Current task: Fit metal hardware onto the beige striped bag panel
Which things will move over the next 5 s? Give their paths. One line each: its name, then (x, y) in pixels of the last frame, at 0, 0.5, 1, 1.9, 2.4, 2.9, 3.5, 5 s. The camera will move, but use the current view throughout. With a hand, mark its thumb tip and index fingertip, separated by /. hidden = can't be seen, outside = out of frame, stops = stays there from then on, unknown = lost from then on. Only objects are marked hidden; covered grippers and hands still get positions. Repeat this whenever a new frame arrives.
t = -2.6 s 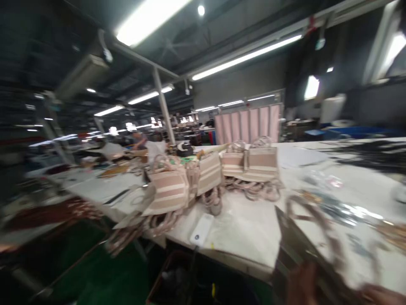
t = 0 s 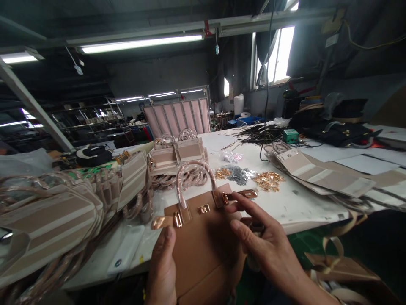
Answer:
beige striped bag panel with handles: (204, 250) (205, 253) (205, 247) (217, 254) (230, 268) (271, 289) (246, 248) (251, 234)
dark metal hand tool: (255, 227) (247, 238) (227, 247) (259, 224) (254, 224) hidden hidden (217, 221)
right hand: (233, 219)/(231, 196) (220, 234)/(216, 214) (193, 269)/(193, 239) (238, 202)/(240, 208) (235, 220)/(234, 222) (240, 239)/(242, 240) (218, 223)/(221, 221) (205, 218)/(217, 230)

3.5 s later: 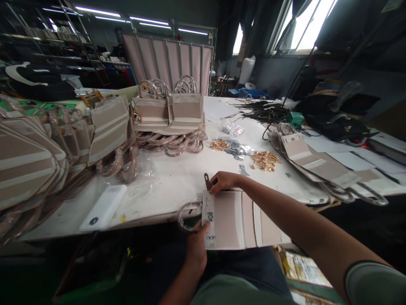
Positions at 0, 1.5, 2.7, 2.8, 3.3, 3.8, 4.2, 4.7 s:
beige striped bag panel with handles: (238, 220) (249, 210) (251, 217) (249, 212) (251, 216) (252, 214) (250, 215) (248, 214)
left hand: (212, 221)/(210, 216) (215, 214)/(211, 213) (214, 216)/(211, 214) (215, 216)/(211, 214) (215, 216)/(212, 214) (204, 218)/(191, 200) (213, 206)/(211, 193) (211, 203)/(209, 190)
right hand: (211, 194)/(214, 192) (204, 189)/(214, 202) (211, 186)/(219, 204) (210, 188)/(219, 205) (218, 195)/(216, 195) stops

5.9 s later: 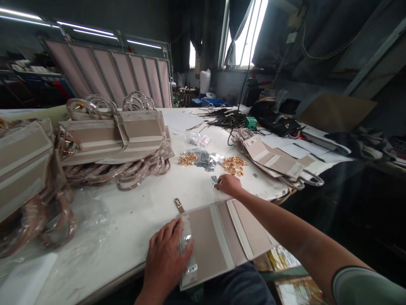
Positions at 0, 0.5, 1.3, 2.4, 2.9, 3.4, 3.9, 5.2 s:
beige striped bag panel with handles: (223, 237) (225, 239) (228, 240) (188, 250) (186, 246) (214, 252) (228, 240) (215, 242)
dark metal hand tool: hidden (234, 210) (221, 234) hidden hidden hidden (195, 214) (174, 204)
small silver backing plate: (216, 184) (204, 198) hidden hidden hidden hidden hidden hidden
left hand: (186, 239)/(182, 220) (187, 240)/(182, 221) (189, 243)/(183, 222) (190, 256)/(183, 243) (190, 243)/(178, 247) (186, 237)/(178, 245) (186, 220)/(181, 226) unknown
right hand: (216, 186)/(219, 184) (206, 196)/(207, 199) (189, 219)/(192, 225) unknown

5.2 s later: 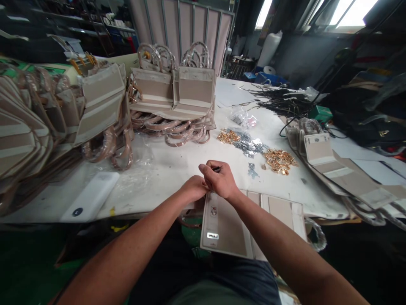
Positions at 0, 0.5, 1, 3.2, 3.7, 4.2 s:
beige striped bag panel with handles: (252, 226) (252, 227) (252, 221) (229, 297) (201, 264) (210, 261)
dark metal hand tool: (215, 170) (225, 178) (224, 177) (308, 296) hidden (335, 265)
right hand: (198, 165)/(210, 179) (215, 163)/(222, 181) (214, 167)/(220, 184) unknown

